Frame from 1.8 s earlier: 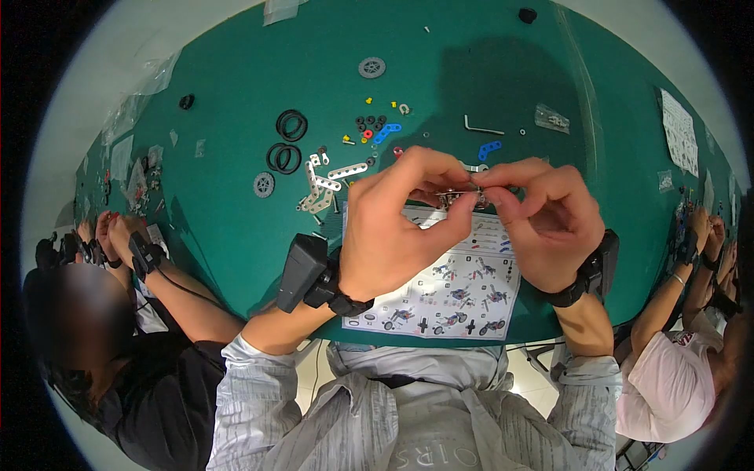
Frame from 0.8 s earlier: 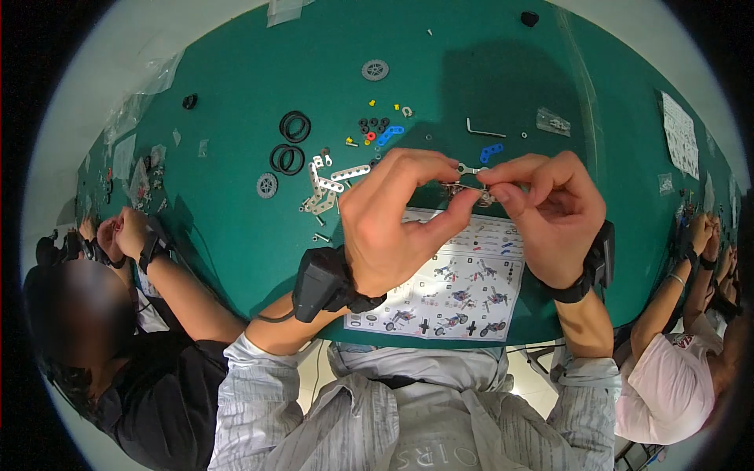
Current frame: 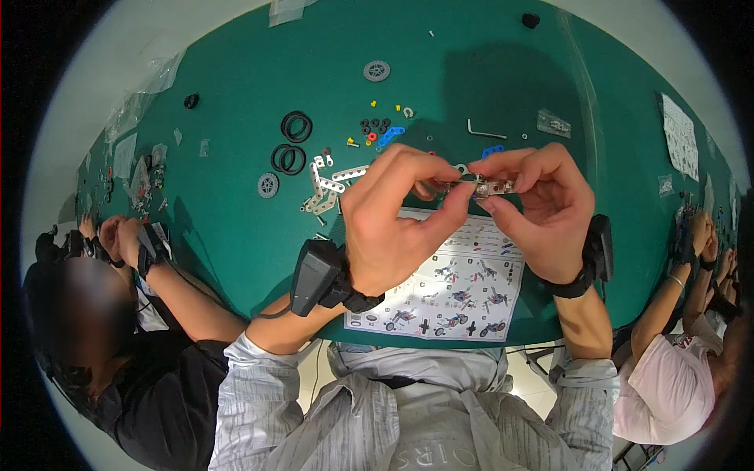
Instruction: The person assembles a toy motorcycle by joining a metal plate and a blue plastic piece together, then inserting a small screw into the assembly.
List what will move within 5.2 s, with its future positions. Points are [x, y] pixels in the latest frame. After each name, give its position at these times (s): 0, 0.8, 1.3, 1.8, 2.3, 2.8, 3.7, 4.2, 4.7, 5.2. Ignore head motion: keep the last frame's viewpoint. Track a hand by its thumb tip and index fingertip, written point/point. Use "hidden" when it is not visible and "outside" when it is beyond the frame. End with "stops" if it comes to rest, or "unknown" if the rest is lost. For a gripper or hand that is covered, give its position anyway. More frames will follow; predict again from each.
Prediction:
metal and blue plastic motorcycle assembly: [483, 187] [481, 192] [475, 190] [473, 196] [472, 195] [471, 195] [473, 194] [470, 180] [472, 183] [478, 190]
left hand: [455, 190]/[446, 175] [457, 195]/[456, 174] [453, 191]/[457, 171] [459, 198]/[461, 184] [461, 197]/[460, 177] [458, 199]/[462, 179] [458, 197]/[467, 177] [454, 185]/[455, 165] [454, 189]/[457, 166] [458, 193]/[465, 176]
right hand: [487, 206]/[517, 182] [485, 211]/[525, 196] [491, 196]/[520, 188] [489, 192]/[517, 180] [492, 189]/[521, 177] [489, 190]/[516, 170] [489, 193]/[515, 181] [488, 179]/[498, 171] [489, 188]/[489, 175] [490, 194]/[487, 183]

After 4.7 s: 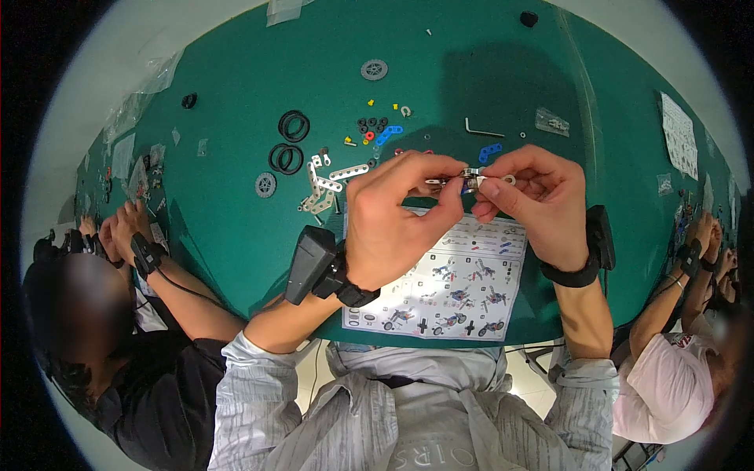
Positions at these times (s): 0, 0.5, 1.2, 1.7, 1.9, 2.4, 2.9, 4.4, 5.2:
metal and blue plastic motorcycle assembly: [470, 181] [476, 188] [481, 199] [480, 210] [476, 203] [493, 194] [485, 185] [469, 178] [436, 134]
left hand: [452, 187]/[455, 164] [455, 191]/[462, 174] [462, 202]/[472, 182] [467, 215]/[477, 190] [471, 215]/[475, 181] [459, 200]/[468, 171] [454, 181]/[457, 169] [442, 171]/[436, 169] [406, 128]/[407, 137]
right hand: [487, 186]/[486, 172] [488, 192]/[485, 181] [491, 200]/[495, 188] [496, 216]/[505, 208] [493, 201]/[501, 190] [512, 191]/[518, 183] [508, 188]/[508, 170] [487, 188]/[482, 164] [502, 148]/[501, 136]

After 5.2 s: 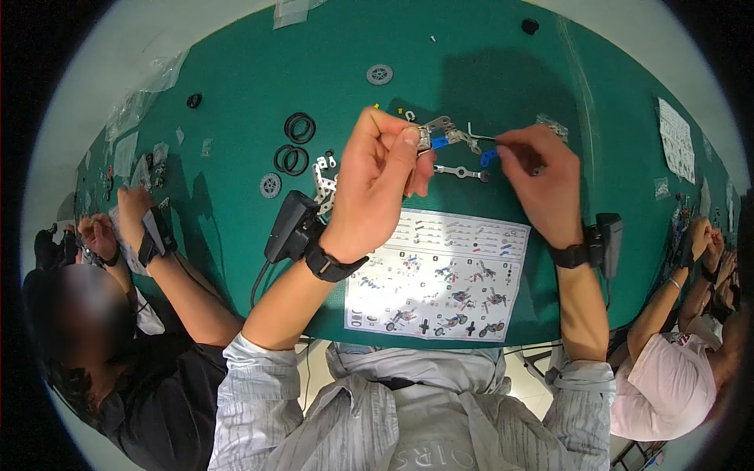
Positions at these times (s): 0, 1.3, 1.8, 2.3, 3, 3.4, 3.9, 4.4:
metal and blue plastic motorcycle assembly: [441, 139] [477, 186] [476, 185] [478, 189] [481, 195] [487, 209] [471, 178] [473, 176]
left hand: [412, 133]/[413, 141] [453, 171]/[450, 176] [453, 170]/[450, 176] [458, 179]/[454, 182] [461, 186]/[455, 186] [464, 190]/[458, 194] [448, 168]/[447, 166] [449, 187]/[448, 173]
right hand: [504, 153]/[502, 141] [498, 173]/[487, 171] [497, 178]/[486, 169] [499, 179]/[487, 173] [497, 181]/[491, 180] [500, 192]/[500, 181] [572, 176]/[582, 154] unknown

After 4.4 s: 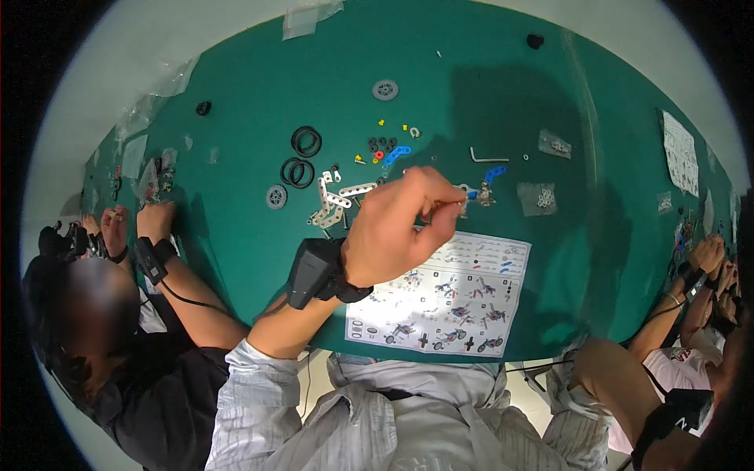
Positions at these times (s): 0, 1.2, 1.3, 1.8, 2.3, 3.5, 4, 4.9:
metal and blue plastic motorcycle assembly: [474, 195] [471, 199] [473, 201] [485, 223] [479, 219] [465, 184] [469, 216] [481, 235]
left hand: [450, 206]/[449, 192] [443, 214]/[445, 202] [446, 217]/[448, 203] [464, 227]/[457, 210] [465, 220]/[455, 210] [453, 202]/[449, 172] [465, 234]/[464, 207] [468, 238]/[475, 224]

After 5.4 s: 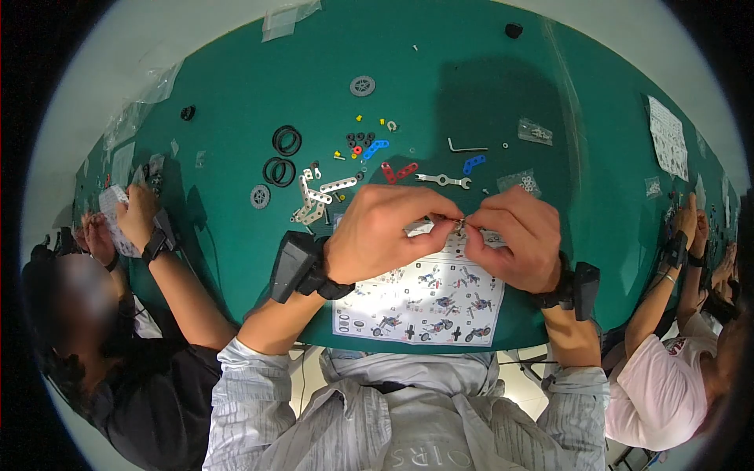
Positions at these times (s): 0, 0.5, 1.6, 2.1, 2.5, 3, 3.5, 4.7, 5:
metal and blue plastic motorcycle assembly: [458, 224] [469, 217] [467, 220] [472, 218] [469, 201] [460, 186] [449, 172] [468, 204] [468, 212]
small silver nut: [505, 145] [505, 145] [505, 145] [505, 145] [505, 145] [505, 145] [505, 145] [499, 205] hidden
left hand: [444, 226]/[452, 214] [446, 216]/[447, 205] [447, 220]/[457, 205] [450, 219]/[454, 206] [443, 204]/[445, 194] [433, 189]/[435, 181] [422, 177]/[423, 171] [445, 211]/[450, 197] [450, 214]/[453, 197]
right hand: [476, 227]/[482, 222] [473, 226]/[477, 205] [475, 221]/[480, 211] [478, 224]/[483, 201] [479, 223]/[485, 180] [498, 196]/[501, 171] [520, 157]/[520, 143] [502, 212]/[509, 202] [488, 214]/[491, 206]

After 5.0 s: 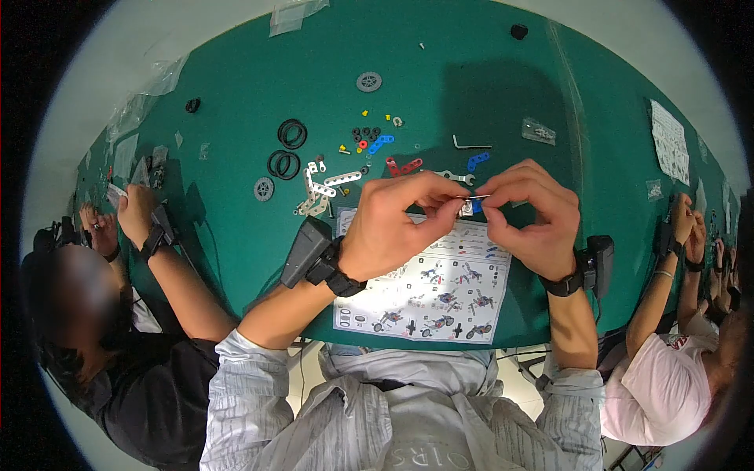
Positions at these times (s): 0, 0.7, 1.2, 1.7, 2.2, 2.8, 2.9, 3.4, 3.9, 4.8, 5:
metal and blue plastic motorcycle assembly: [472, 206] [473, 205] [475, 206] [469, 203] [432, 141] [428, 139] [421, 133] [418, 129] [423, 132] [464, 164] [467, 161]
left hand: [455, 208]/[458, 192] [457, 208]/[462, 189] [456, 206]/[464, 188] [452, 201]/[457, 189] [408, 142]/[412, 132] [402, 138]/[408, 128] [396, 134]/[402, 125] [391, 130]/[396, 122] [397, 135]/[400, 126] [435, 187]/[435, 166] [439, 193]/[445, 168]
right hand: [492, 209]/[496, 200] [491, 208]/[494, 200] [488, 208]/[496, 199] [487, 204]/[493, 197] [503, 177]/[499, 164] [481, 157]/[473, 144] [472, 168]/[465, 155] [463, 196]/[455, 183] [470, 192]/[465, 182] [455, 174]/[457, 162] [465, 166]/[467, 161]

